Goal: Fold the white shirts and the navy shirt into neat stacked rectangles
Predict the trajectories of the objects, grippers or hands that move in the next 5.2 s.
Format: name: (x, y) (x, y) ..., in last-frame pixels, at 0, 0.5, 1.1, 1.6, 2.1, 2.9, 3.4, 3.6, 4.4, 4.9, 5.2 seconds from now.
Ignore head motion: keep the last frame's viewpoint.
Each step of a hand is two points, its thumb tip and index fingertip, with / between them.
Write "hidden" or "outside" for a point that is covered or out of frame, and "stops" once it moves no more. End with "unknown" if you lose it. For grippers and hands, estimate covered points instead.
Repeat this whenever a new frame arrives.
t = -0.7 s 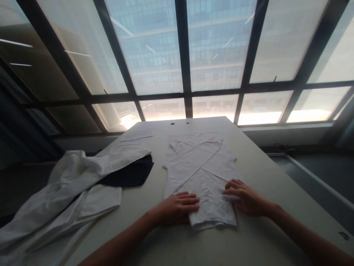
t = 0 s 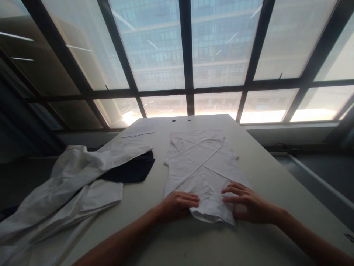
left hand: (194, 213)/(201, 209) (194, 205)/(199, 200) (194, 198)/(197, 198) (191, 188)/(184, 198) (190, 188)/(188, 174) (199, 210)/(201, 187) (196, 201)/(196, 182) (201, 207)/(205, 187) unknown
right hand: (235, 215)/(223, 204) (235, 230)/(216, 204) (229, 202)/(225, 202) (224, 186)/(224, 181) (225, 186)/(223, 176) (218, 211)/(210, 189) (234, 177)/(226, 170) (219, 199)/(211, 182) (218, 203)/(210, 187) (205, 187)/(197, 171) (207, 193)/(202, 178)

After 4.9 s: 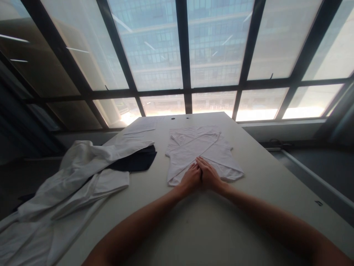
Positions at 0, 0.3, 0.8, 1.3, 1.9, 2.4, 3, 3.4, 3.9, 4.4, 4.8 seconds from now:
left hand: (204, 177)/(207, 166) (203, 180)/(206, 168) (202, 183)/(203, 170) (202, 182)/(204, 170) (203, 185)/(205, 170) (199, 191)/(199, 172) (197, 191)/(198, 173) stops
right hand: (203, 173)/(195, 160) (204, 178)/(200, 166) (205, 180)/(204, 168) (205, 180)/(204, 168) (205, 181)/(203, 168) (210, 183)/(211, 169) (212, 182)/(214, 169) (211, 184)/(203, 173) (209, 187)/(204, 173) unknown

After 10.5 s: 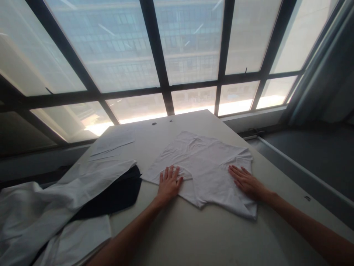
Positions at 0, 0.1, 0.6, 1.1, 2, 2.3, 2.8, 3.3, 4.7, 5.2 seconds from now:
white T-shirt: (206, 169) (205, 169) (205, 170) (202, 172) (201, 178) (203, 179) (203, 173) (204, 168) (206, 166) (206, 166)
left hand: (182, 177)/(178, 168) (184, 185)/(180, 173) (175, 187)/(174, 176) (166, 195)/(166, 181) (147, 223)/(162, 214) (152, 217)/(162, 213) (155, 197)/(157, 196) (160, 173)/(158, 175) (204, 188)/(199, 174) (188, 182)/(185, 170)
right hand: (236, 181)/(228, 170) (239, 179)/(231, 169) (241, 178)/(234, 168) (236, 190)/(231, 178) (271, 207)/(258, 198) (274, 200)/(255, 190) (271, 191)/(266, 189) (256, 168)/(258, 171) (256, 169)/(258, 169) (242, 170)/(239, 160)

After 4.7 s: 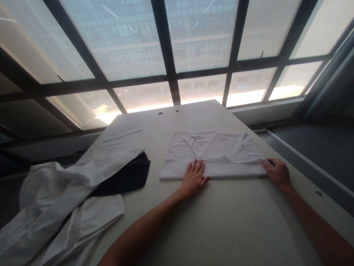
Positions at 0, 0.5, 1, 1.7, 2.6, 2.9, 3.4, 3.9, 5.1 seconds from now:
white T-shirt: (211, 156) (211, 156) (206, 155) (206, 153) (212, 156) (212, 156) (216, 168) (216, 165) (212, 167)
left hand: (209, 176)/(204, 163) (193, 170)/(190, 159) (192, 168)/(189, 158) (185, 167)/(182, 157) (162, 181)/(171, 175) (163, 179)/(170, 176) (170, 201)/(176, 193) (212, 188)/(212, 172) (176, 145)/(174, 140)
right hand: (264, 161)/(265, 161) (248, 161)/(246, 152) (207, 169)/(209, 157) (253, 162)/(257, 153) (250, 179)/(244, 175) (256, 176)/(249, 176) (257, 189)/(250, 185) (221, 187)/(218, 172) (250, 141)/(248, 136)

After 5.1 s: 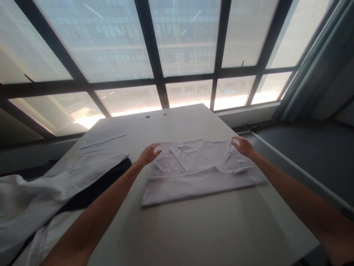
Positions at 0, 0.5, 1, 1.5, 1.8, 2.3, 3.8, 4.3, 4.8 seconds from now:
white T-shirt: (199, 170) (200, 171) (200, 170) (200, 172) (199, 174) (199, 174) (196, 175) (193, 175) (193, 175)
left hand: (162, 150)/(160, 144) (165, 145)/(164, 142) (165, 141)/(164, 140) (157, 148)/(159, 147) (156, 170)/(160, 168) (150, 176)/(161, 172) (211, 176)/(215, 166) stops
right hand: (233, 143)/(232, 138) (222, 142)/(220, 139) (226, 141)/(225, 141) (233, 145)/(232, 146) (237, 155)/(233, 155) (237, 157)/(233, 155) (217, 162)/(215, 155) (222, 151)/(225, 145) (238, 145)/(242, 140)

